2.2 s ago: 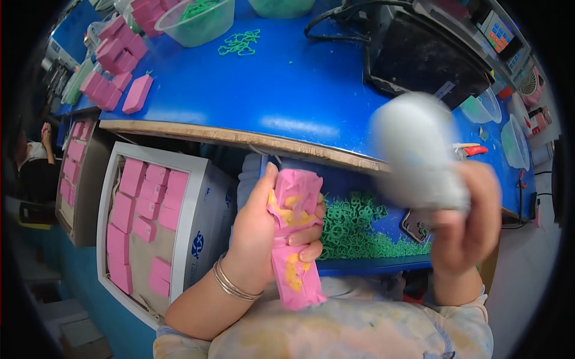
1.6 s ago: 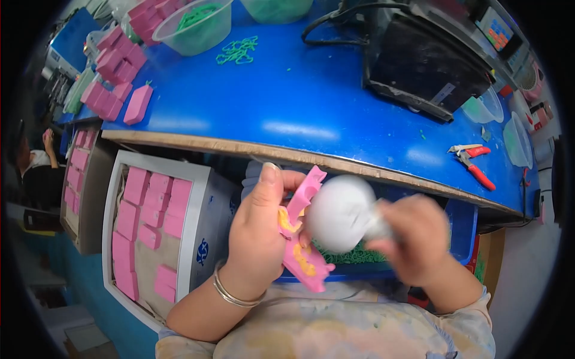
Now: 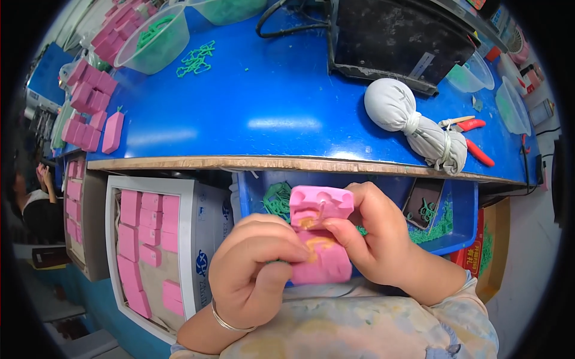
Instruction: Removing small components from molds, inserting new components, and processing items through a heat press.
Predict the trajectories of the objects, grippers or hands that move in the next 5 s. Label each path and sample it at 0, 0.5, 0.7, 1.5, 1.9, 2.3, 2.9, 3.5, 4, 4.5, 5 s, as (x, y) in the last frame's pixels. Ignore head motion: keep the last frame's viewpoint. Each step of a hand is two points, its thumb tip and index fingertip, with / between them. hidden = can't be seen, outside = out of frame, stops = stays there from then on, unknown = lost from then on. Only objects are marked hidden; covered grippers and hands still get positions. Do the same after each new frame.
pink silicone mold: (320, 235) (311, 242) (322, 250) (311, 236) (312, 233) (310, 228) (310, 227) (314, 227) (320, 226) stops
left hand: (295, 255)/(286, 238) (314, 241)/(278, 201) (316, 266)/(303, 218) (305, 231)/(298, 206) (315, 224)/(311, 199) (312, 223)/(310, 199) (309, 220)/(310, 201) (314, 219)/(309, 202) stops
right hand: (320, 229)/(332, 210) (317, 243)/(315, 218) (321, 245)/(315, 221) (318, 236)/(317, 213) (324, 223)/(325, 197) (326, 222)/(320, 196) (324, 223)/(319, 200) (324, 219)/(320, 204) stops

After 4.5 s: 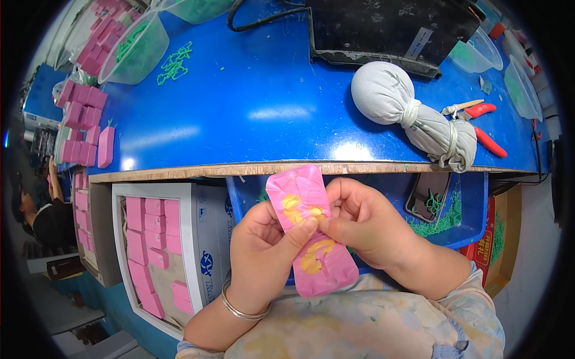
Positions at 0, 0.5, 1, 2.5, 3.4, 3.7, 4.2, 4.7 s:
pink silicone mold: (312, 230) (310, 228) (310, 230) (303, 227) (175, 169) (225, 197) (319, 241) (473, 4)
pink silicone mold: hidden hidden hidden hidden outside (288, 139) (229, 116) (242, 120)
clear plastic plate: hidden hidden hidden hidden (446, 98) (316, 255) (336, 222) (470, 148)
left hand: (310, 221)/(304, 205) (308, 221)/(302, 204) (308, 218)/(305, 201) (301, 241)/(293, 210) (223, 216)/(141, 117) (309, 195)/(252, 61) (313, 271)/(318, 271) (265, 137)/(211, 93)
right hand: (317, 221)/(314, 208) (317, 223)/(315, 208) (315, 223)/(315, 209) (319, 242)/(313, 201) (511, 210)/(450, 140) (372, 299)/(318, 260) (346, 282)/(316, 263) (533, 267)/(477, 183)

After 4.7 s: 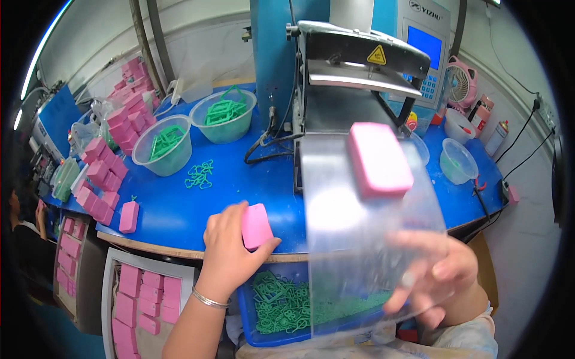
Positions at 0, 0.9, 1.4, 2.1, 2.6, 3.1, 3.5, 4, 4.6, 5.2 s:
pink silicone mold: (256, 226) (250, 309) (174, 329) (173, 323) stops
pink silicone mold: (168, 358) (168, 358) (168, 358) (199, 334) (280, 303) (283, 301) (244, 302) (262, 317) (268, 316) (273, 306)
small green molded piece: hidden hidden hidden hidden hidden hidden (234, 287) (270, 313) (270, 306) (269, 304)
left hand: (269, 237)/(237, 206) (259, 325)/(244, 297) (182, 342)/(170, 330) (206, 335)/(181, 319) (287, 328)/(258, 278) (290, 322)/(265, 286) (198, 269)/(250, 284) (226, 289)/(261, 285) (227, 279)/(276, 286) (256, 286)/(258, 267)
right hand: (440, 270)/(382, 245) (435, 139)/(418, 134) unknown

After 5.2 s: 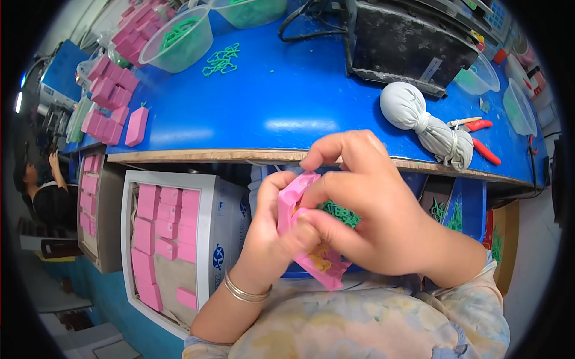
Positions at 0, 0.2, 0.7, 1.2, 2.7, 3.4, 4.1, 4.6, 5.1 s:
pink silicone mold: (307, 232) (293, 215) (298, 234) (292, 240) (323, 232) (335, 211) (295, 223) (309, 231) (329, 224)
small green molded piece: (301, 227) (301, 225) (301, 222) (326, 204) (308, 220) (232, 85) stops
left hand: (285, 199)/(289, 173) (324, 217)/(308, 178) (234, 199)/(319, 203) (210, 216)/(296, 181) (307, 226)/(311, 208) (255, 104)/(216, 63) (221, 189)/(310, 208) (243, 192)/(317, 204) (315, 213)/(301, 191)
right hand: (315, 217)/(315, 204) (312, 247)/(304, 230) (325, 216)/(327, 201) (355, 193)/(358, 189) (348, 194)/(345, 200) (347, 189)/(314, 191) (324, 235)/(340, 199) (326, 229)/(334, 209) (336, 214)/(335, 205)

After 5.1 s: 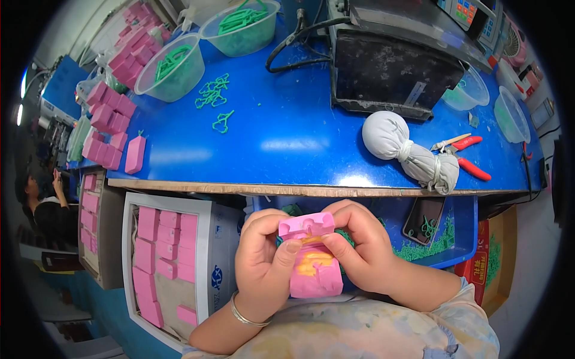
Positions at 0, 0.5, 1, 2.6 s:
left hand: (300, 242)/(288, 222) (313, 251)/(305, 230) (293, 240)/(300, 219) (332, 216)/(299, 151)
right hand: (321, 241)/(320, 233) (317, 255)/(327, 240) (322, 250)/(319, 231) (375, 300)/(332, 275)

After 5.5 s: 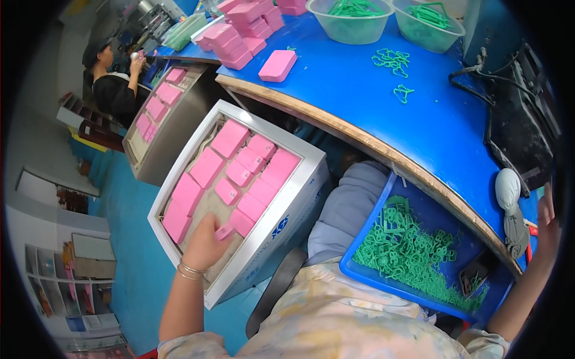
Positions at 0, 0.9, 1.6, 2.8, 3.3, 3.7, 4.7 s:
pink silicone mold: (225, 231) (422, 252) (418, 263) (436, 241) (426, 245) (435, 235) (418, 224)
left hand: (237, 245)/(224, 227) (404, 295)/(431, 212) (402, 282)/(435, 231) (424, 273)/(445, 213) (421, 258)/(430, 221) (424, 256)/(432, 195) (389, 213)/(427, 195)

